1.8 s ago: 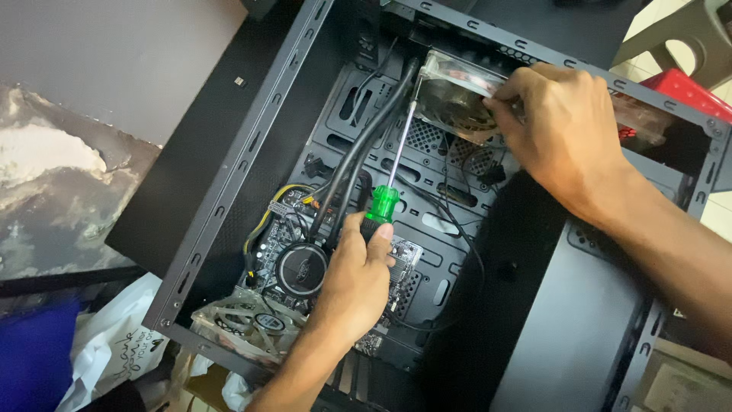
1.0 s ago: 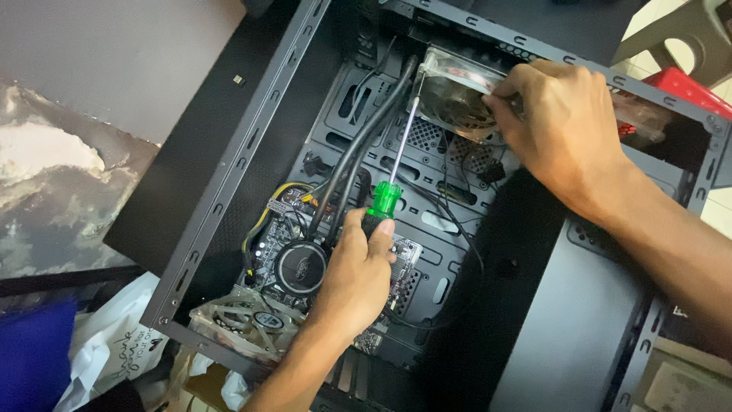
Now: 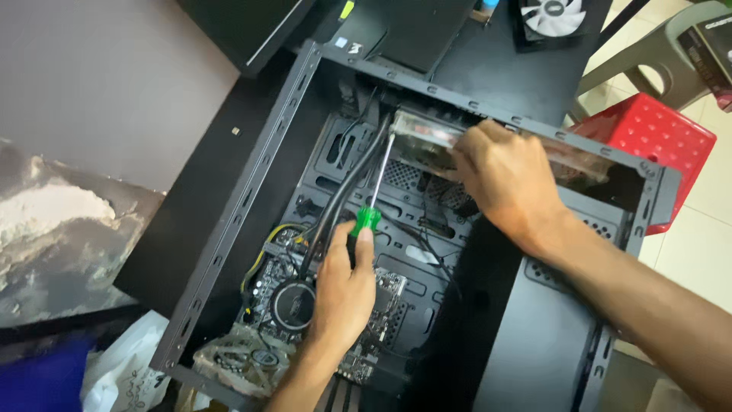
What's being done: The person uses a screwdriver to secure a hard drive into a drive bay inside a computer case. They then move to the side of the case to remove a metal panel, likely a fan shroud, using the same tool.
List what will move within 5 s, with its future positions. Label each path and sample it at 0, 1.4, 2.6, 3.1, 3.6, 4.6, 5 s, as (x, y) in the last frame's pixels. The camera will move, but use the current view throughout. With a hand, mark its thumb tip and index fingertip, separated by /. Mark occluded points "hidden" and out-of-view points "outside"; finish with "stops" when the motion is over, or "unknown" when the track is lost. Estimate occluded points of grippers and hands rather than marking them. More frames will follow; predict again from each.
green-handled screwdriver: (369, 213) (369, 214) (368, 213) (357, 205) (354, 200) (347, 186) (359, 212)
left hand: (362, 233)/(365, 226) (375, 231)/(363, 215) (380, 209)/(358, 210) (356, 211)/(347, 204) (345, 204)/(359, 220) (372, 188)/(363, 223) (381, 218)/(369, 226)
right hand: (458, 151)/(469, 155) (459, 136)/(436, 107) (422, 141)/(405, 102) stops

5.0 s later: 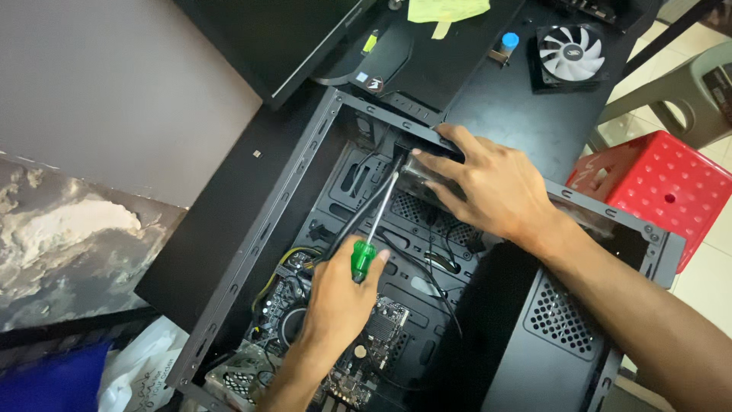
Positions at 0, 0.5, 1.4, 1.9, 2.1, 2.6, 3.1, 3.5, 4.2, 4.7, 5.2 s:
left hand: (386, 256)/(375, 262) (387, 252)/(377, 257) (387, 253)/(374, 265) (391, 252)/(387, 260) (367, 257)/(385, 238) (363, 243)/(356, 219) (371, 266)/(378, 217) (384, 260)/(377, 232) (375, 254)/(355, 218) (367, 239)/(382, 250) (387, 248)/(364, 228)

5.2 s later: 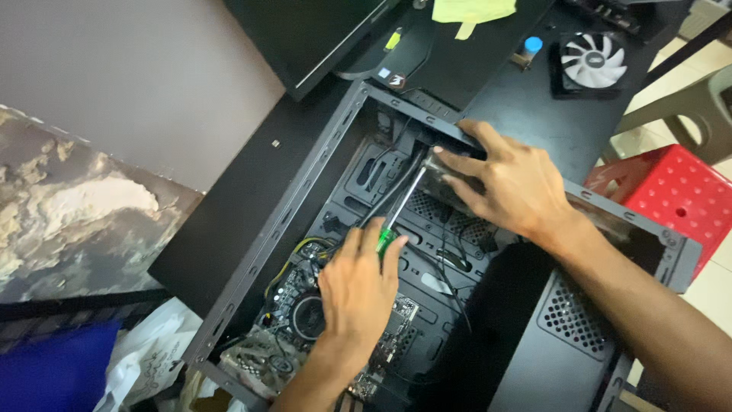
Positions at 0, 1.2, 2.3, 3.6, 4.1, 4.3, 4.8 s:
green-handled screwdriver: (385, 235) (396, 238) (397, 237) (391, 227) (410, 228) (397, 240) (397, 233)
left hand: (404, 238)/(381, 217) (408, 239)/(414, 238) (406, 240)/(417, 239) (385, 237)/(390, 208) (412, 232)/(416, 209) (405, 247)/(406, 229) (398, 232)/(411, 224)

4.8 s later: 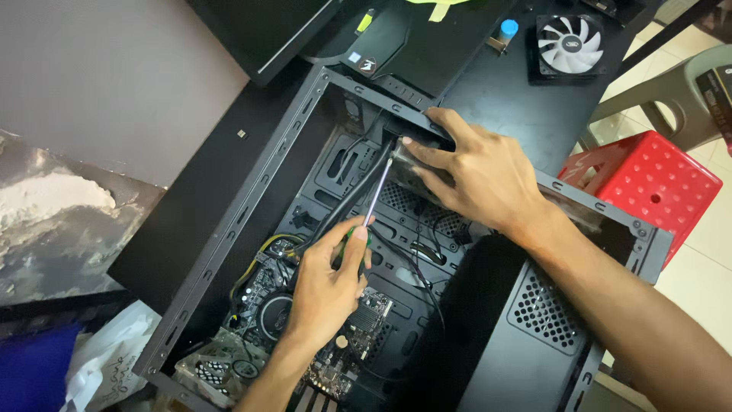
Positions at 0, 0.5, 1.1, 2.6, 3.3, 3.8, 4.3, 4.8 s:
green-handled screwdriver: (363, 230) (364, 230) (353, 232) (356, 225) (361, 218) (360, 233) (494, 137) (623, 71)
left hand: (362, 229)/(379, 220) (364, 231)/(379, 218) (373, 233)/(340, 197) (371, 236)/(365, 199) (352, 230)/(357, 197) (378, 251)/(356, 222) (523, 122)/(501, 118) (602, 43)/(586, 77)
right hand: (417, 170)/(407, 140) (418, 169)/(408, 142) (416, 170)/(408, 142) (419, 170)/(409, 138) (415, 169)/(407, 141) (416, 175)/(405, 144) (580, 75)/(541, 72) (657, 61)/(617, 80)

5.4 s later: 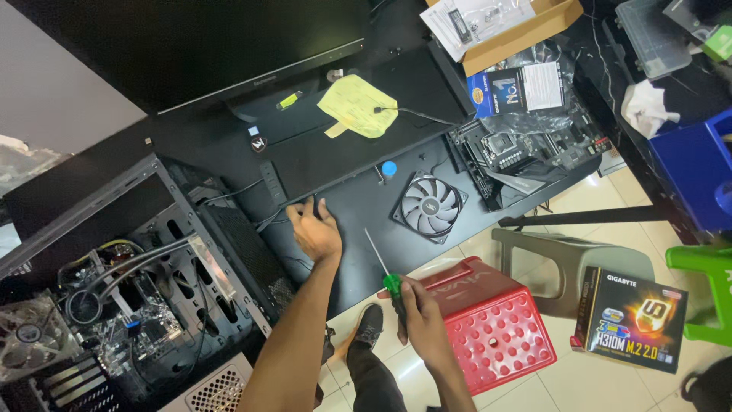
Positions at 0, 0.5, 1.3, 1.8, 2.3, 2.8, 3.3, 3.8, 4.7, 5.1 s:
green-handled screwdriver: (390, 280) (414, 294) outside outside outside outside outside outside (117, 358) (150, 341)
left hand: (321, 201)/(313, 197) (327, 213)/(335, 204) outside outside outside outside outside outside (106, 388)/(121, 349) (133, 371)/(150, 341)
right hand: (404, 284)/(390, 280) (428, 301)/(411, 289) outside outside outside outside outside outside (137, 358)/(140, 352) (177, 363)/(203, 312)

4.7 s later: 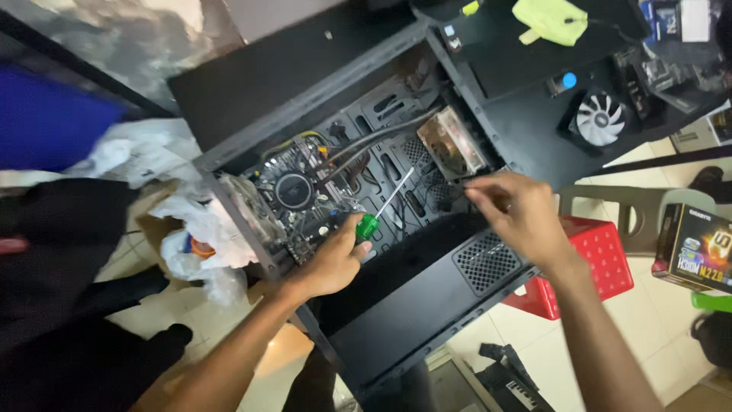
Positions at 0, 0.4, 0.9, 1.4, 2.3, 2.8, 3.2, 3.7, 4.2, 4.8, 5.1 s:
green-handled screwdriver: (369, 223) (370, 220) (386, 214) (393, 218) (404, 218) (400, 217) (401, 218) (415, 219) (416, 217) (394, 212) (384, 208)
left hand: (370, 247)/(365, 218) (362, 245)/(363, 223) (379, 236)/(377, 213) (382, 240)/(384, 227) (400, 234)/(396, 222) (396, 234)/(395, 220) (398, 234)/(397, 220) (408, 238)/(414, 213) (410, 234)/(414, 212) (390, 229)/(391, 209) (382, 224)/(384, 208)
right hand: (465, 195)/(464, 191) (416, 234)/(419, 196) (421, 233)/(418, 210) (448, 213)/(446, 198) (465, 181)/(490, 165) (462, 184)/(493, 165) (461, 184)/(494, 164) (466, 185)/(484, 155) (469, 182)/(474, 146) stops

